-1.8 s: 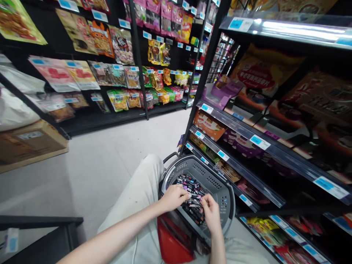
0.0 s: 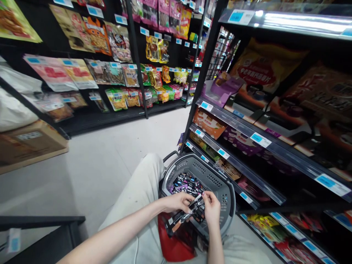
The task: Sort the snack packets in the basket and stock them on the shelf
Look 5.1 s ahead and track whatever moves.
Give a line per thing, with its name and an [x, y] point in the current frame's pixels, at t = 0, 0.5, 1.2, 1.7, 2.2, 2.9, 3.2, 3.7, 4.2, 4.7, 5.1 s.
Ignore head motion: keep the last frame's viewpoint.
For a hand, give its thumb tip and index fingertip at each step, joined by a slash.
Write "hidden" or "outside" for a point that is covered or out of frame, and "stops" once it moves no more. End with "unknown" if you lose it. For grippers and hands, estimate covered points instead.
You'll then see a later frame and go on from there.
bunch of black stick packets: [186, 211] [188, 214] [198, 195] [201, 196] [195, 205] [192, 207] [195, 209] [200, 210] [201, 205] [198, 190] [201, 194]
left hand: [192, 216]/[197, 210] [191, 223]/[196, 211] [188, 199]/[192, 196] [190, 196]/[191, 195] [189, 213]/[189, 210] [193, 217]/[195, 213] [194, 221]/[191, 214] [191, 233]/[198, 222] [186, 215]/[196, 207] [184, 181]/[184, 182] [187, 188]/[189, 185]
right hand: [204, 194]/[203, 194] [197, 196]/[200, 191] [214, 193]/[217, 192] [218, 194]/[220, 192] [204, 195]/[207, 189] [197, 196]/[198, 191] [203, 192]/[201, 191] [215, 192]/[215, 193] [219, 196]/[219, 196] stops

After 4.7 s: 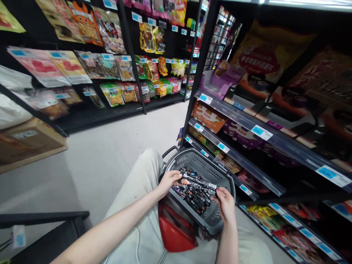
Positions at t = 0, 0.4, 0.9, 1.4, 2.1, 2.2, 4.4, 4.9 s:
left hand: [183, 175]/[184, 176] [186, 183]/[188, 180] [186, 189]/[192, 183] [191, 192]/[191, 191] [187, 181]/[185, 176] [184, 177]/[182, 174] unknown
right hand: [217, 191]/[218, 190] [219, 191]/[220, 189] [209, 187]/[207, 184] [204, 187]/[204, 185] [211, 189]/[210, 186] [208, 191]/[206, 189] [330, 140]/[326, 143] [332, 134]/[326, 139]

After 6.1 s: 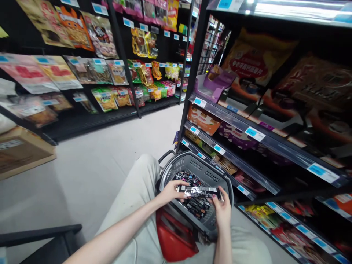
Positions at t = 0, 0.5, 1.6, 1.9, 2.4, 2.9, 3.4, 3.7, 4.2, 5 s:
bunch of black stick packets: [199, 192] [199, 194] [191, 204] [188, 206] [187, 206] [183, 213] [186, 217] [183, 190] [181, 188] [208, 208]
left hand: [187, 196]/[189, 185] [186, 192]/[188, 188] [187, 213]/[190, 204] [188, 206]/[191, 207] [189, 202]/[186, 208] [193, 210]/[191, 210] [190, 220]/[188, 216] [186, 189]/[186, 187] [176, 175]/[176, 175] [178, 204]/[177, 205]
right hand: [214, 196]/[219, 187] [214, 198]/[218, 190] [204, 199]/[203, 198] [202, 200]/[200, 200] [203, 199]/[201, 198] [200, 199]/[197, 197] [202, 195]/[201, 192] [183, 205]/[183, 203] [185, 203]/[189, 204] [221, 203]/[219, 205]

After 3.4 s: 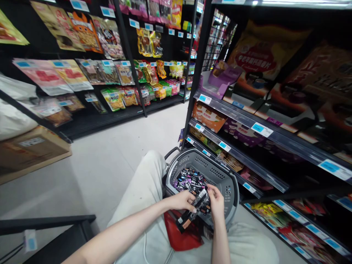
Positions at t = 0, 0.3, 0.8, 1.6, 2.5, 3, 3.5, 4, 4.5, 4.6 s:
bunch of black stick packets: [193, 210] [189, 184] [187, 183] [214, 203] hidden hidden hidden hidden hidden hidden
bunch of black stick packets: hidden hidden hidden hidden hidden [322, 136] [278, 159] [202, 182] [198, 186] [198, 187]
left hand: [196, 212]/[194, 209] [192, 183]/[192, 182] [182, 170]/[182, 170] [184, 197]/[184, 199] unknown
right hand: [208, 189]/[206, 187] [189, 198]/[189, 197] [191, 197]/[195, 198] [226, 199]/[225, 200] [332, 135]/[336, 132] [322, 137]/[329, 133] [289, 155]/[294, 151] [216, 187]/[220, 179] [215, 195]/[213, 192] [214, 195]/[213, 192]

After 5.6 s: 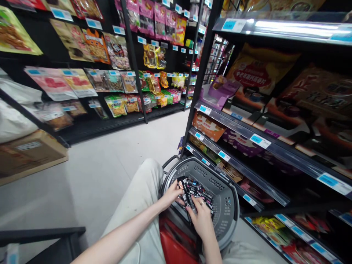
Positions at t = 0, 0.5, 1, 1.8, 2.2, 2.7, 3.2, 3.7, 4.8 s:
bunch of black stick packets: [188, 197] [186, 193] [188, 196] [185, 211] [182, 212] [186, 213] [180, 198] [180, 193] [178, 190]
left hand: [185, 192]/[186, 182] [187, 191]/[187, 182] [189, 193]/[190, 184] [189, 192]/[188, 201] [187, 193]/[184, 202] [189, 193]/[186, 201] [179, 182]/[176, 185] [176, 180]/[176, 181] [175, 176]/[176, 177]
right hand: [191, 207]/[191, 195] [190, 204]/[189, 201] [193, 199]/[190, 196] [190, 196]/[189, 199] [190, 195]/[189, 199] [193, 193]/[194, 200] [179, 207]/[183, 198] [186, 199]/[183, 196] [189, 203]/[192, 193]

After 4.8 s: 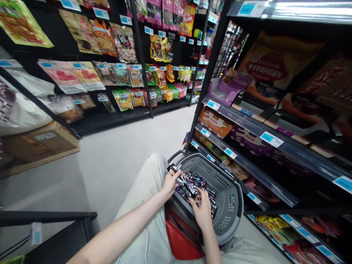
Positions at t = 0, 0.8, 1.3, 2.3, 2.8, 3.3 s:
bunch of black stick packets: [184, 185] [195, 187] [201, 189] [193, 219] [193, 214] [191, 187]
left hand: [181, 171]/[182, 172] [186, 174]/[192, 176] [189, 179]/[196, 180] [200, 218]/[201, 216] [201, 211]/[197, 210] [192, 183]/[190, 181]
right hand: [194, 198]/[197, 189] [206, 193]/[206, 190] [212, 194]/[213, 190] [207, 193]/[203, 195] [206, 192]/[204, 192] [190, 202]/[193, 203]

